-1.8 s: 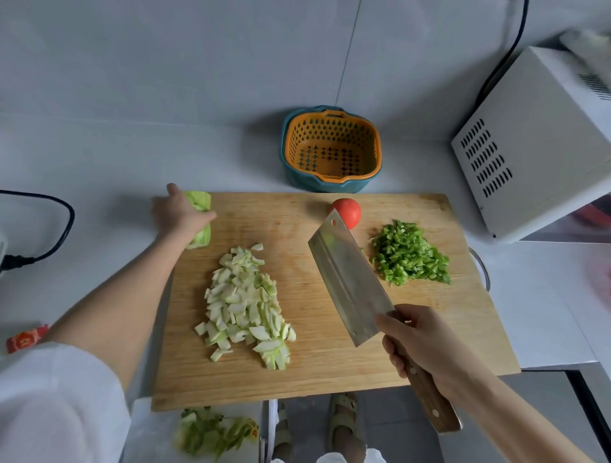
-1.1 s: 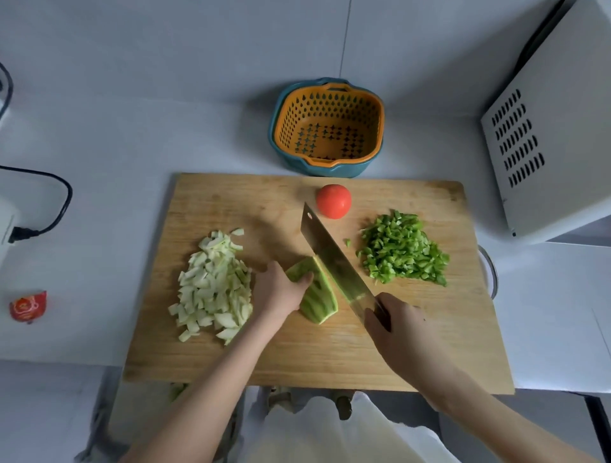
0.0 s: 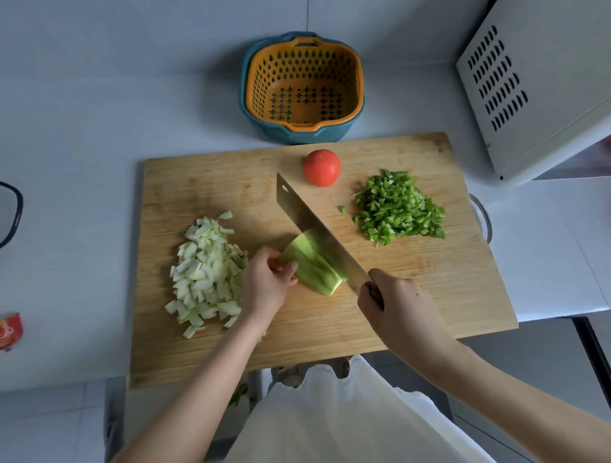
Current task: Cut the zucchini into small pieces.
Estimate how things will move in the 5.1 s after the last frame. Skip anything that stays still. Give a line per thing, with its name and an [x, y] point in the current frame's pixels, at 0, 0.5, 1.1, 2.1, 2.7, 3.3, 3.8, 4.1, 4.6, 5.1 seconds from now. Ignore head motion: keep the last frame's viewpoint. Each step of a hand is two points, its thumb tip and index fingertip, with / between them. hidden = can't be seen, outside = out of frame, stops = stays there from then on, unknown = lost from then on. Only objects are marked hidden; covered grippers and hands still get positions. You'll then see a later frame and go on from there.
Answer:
cleaver with wooden handle: [328, 248] [320, 259] [317, 256] [322, 259] [319, 264] [380, 255] [363, 246] [341, 260] [339, 249] [330, 247]
pale green zucchini piece: [313, 263] [314, 269] [315, 268] [314, 272] [319, 270] [333, 258] [314, 252] [309, 263] [314, 261] [319, 264]
left hand: [293, 262]/[284, 262] [295, 261]/[289, 263] [297, 262]/[289, 262] [301, 266]/[293, 264] [298, 264]/[287, 262] [359, 251]/[297, 230] [328, 266]/[289, 214] [324, 276]/[289, 245] [294, 248]/[293, 255] [303, 254]/[294, 252]
right hand: [363, 285]/[381, 305] [355, 289]/[369, 308] [350, 284]/[361, 300] [350, 287]/[357, 302] [354, 301]/[366, 326] [412, 291]/[429, 314] [398, 278]/[411, 298] [380, 291]/[394, 310] [366, 274]/[383, 298] [361, 270]/[374, 292]

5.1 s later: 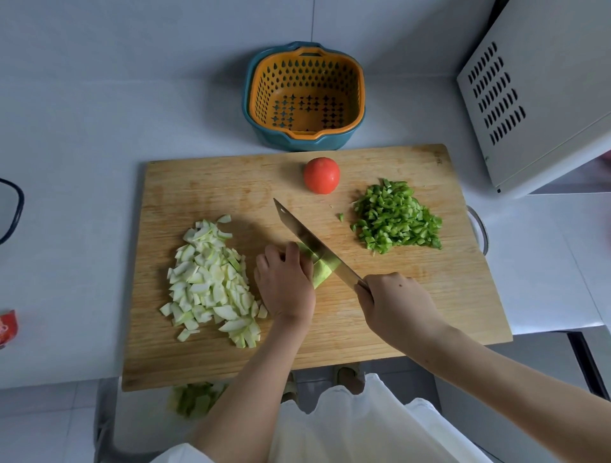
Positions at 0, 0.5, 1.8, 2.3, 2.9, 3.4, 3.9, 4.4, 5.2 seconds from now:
cleaver with wooden handle: [327, 254] [319, 247] [318, 251] [314, 243] [307, 243] [300, 247] [306, 250] [309, 254] [318, 247]
right hand: [357, 278]/[369, 301] [347, 271]/[359, 293] [350, 276]/[367, 300] [342, 271]/[355, 293] [335, 268]/[345, 288] [330, 271]/[341, 290] [335, 276]/[348, 298] [342, 280]/[356, 303] [333, 275]/[351, 286]

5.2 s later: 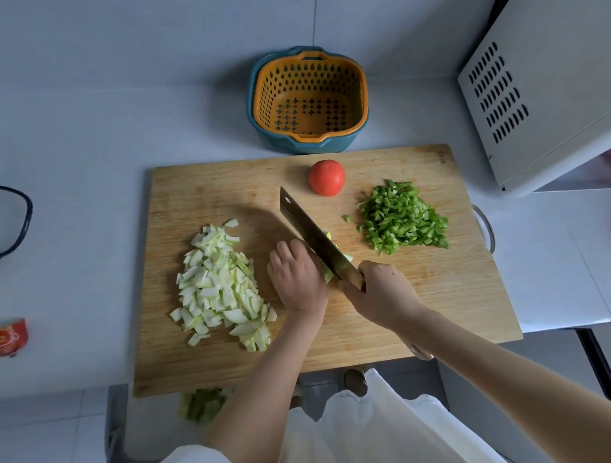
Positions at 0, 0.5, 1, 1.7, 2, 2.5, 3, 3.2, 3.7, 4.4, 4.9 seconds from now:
cleaver with wooden handle: [327, 249] [324, 245] [320, 251] [317, 251] [317, 248] [319, 252] [315, 246] [310, 253] [314, 254] [309, 256] [306, 251]
left hand: [304, 262]/[302, 260] [297, 255]/[296, 261] [298, 259]/[295, 261] [298, 259]/[296, 263] [297, 258]/[296, 264] [297, 259]/[295, 265] [295, 259]/[296, 265] [296, 260]/[296, 265] [289, 265]/[293, 264] stops
right hand: [342, 276]/[361, 287] [353, 273]/[364, 294] [353, 274]/[363, 291] [347, 275]/[356, 291] [353, 277]/[366, 295] [355, 278]/[368, 296] [350, 278]/[362, 297] [346, 280]/[356, 296] [349, 284]/[364, 304] [345, 282]/[357, 298] [343, 280]/[359, 300]

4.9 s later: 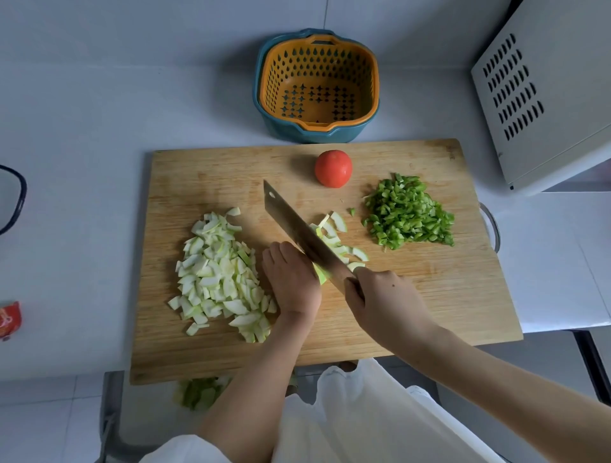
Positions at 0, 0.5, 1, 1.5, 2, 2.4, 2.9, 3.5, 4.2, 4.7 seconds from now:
cleaver with wooden handle: [310, 243] [308, 240] [309, 249] [306, 248] [308, 244] [295, 246] [307, 255] [302, 250] [299, 262] [297, 264]
pale green zucchini piece: [320, 271] [320, 273] [312, 272] [310, 273] [310, 273] [324, 258] [307, 277] [305, 278] [325, 258] [324, 259]
left hand: [289, 256]/[297, 257] [293, 248]/[297, 256] [284, 269]/[287, 260] [284, 272]/[289, 262] [283, 267]/[286, 264] [286, 264]/[291, 265] [285, 269]/[288, 273] [280, 274]/[284, 275] [279, 287]/[282, 278] [278, 282]/[282, 278]
right hand: [348, 274]/[363, 296] [335, 269]/[348, 288] [344, 278]/[357, 301] [343, 280]/[359, 303] [341, 277]/[358, 302] [328, 278]/[340, 297] [339, 287]/[352, 308] [336, 284]/[352, 308] [333, 290]/[346, 315] [332, 294]/[348, 320]

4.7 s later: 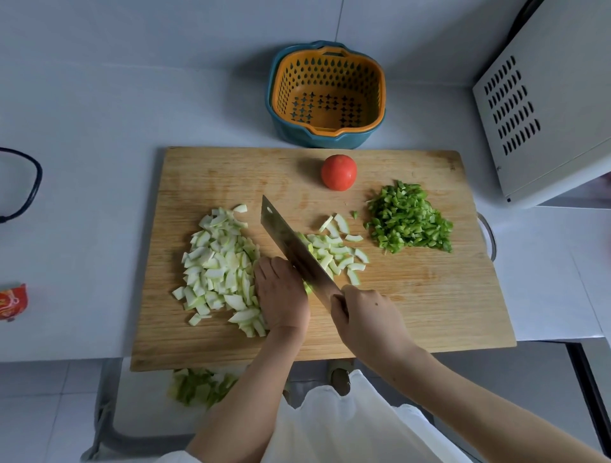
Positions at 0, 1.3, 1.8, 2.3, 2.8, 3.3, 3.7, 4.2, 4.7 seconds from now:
cleaver with wooden handle: [302, 260] [296, 256] [297, 249] [288, 249] [292, 253] [286, 245] [299, 249] [293, 251] [282, 247]
right hand: [334, 289]/[349, 315] [330, 286]/[342, 307] [329, 284]/[344, 308] [316, 281]/[327, 303] [322, 286]/[337, 309] [310, 277]/[320, 298] [322, 281]/[338, 307] [316, 283]/[331, 309] [305, 278]/[318, 300]

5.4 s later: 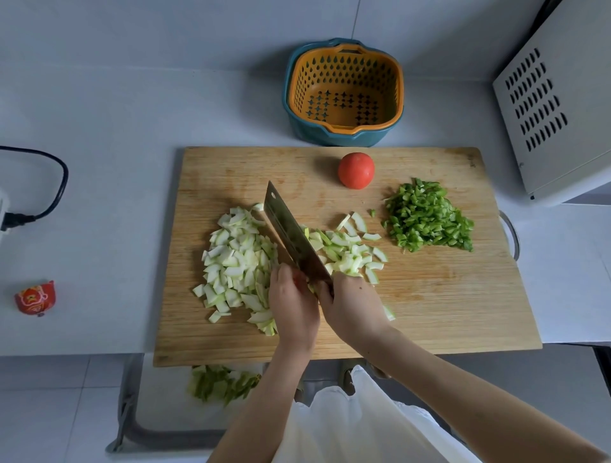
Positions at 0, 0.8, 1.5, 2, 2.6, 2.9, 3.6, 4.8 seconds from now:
cleaver with wooden handle: [300, 246] [348, 247] [325, 279] [316, 264] [369, 264] [411, 247] [399, 255] [408, 261]
pale green zucchini piece: [345, 255] [348, 255] [352, 256] [363, 249] [345, 221] [345, 221] [340, 248] [283, 267]
left hand: [294, 276]/[302, 279] [297, 231]/[295, 240] [337, 244]/[340, 220] [370, 229]/[371, 200] [278, 225]/[283, 217] [281, 222]/[281, 219] [370, 310]/[378, 302] [382, 307]/[370, 294]
right hand: [323, 277]/[335, 300] [361, 271]/[368, 294] [378, 331]/[371, 303] [393, 314]/[368, 303] [434, 313]/[426, 301] [444, 284]/[442, 268] [421, 298]/[419, 282] [432, 297]/[432, 293]

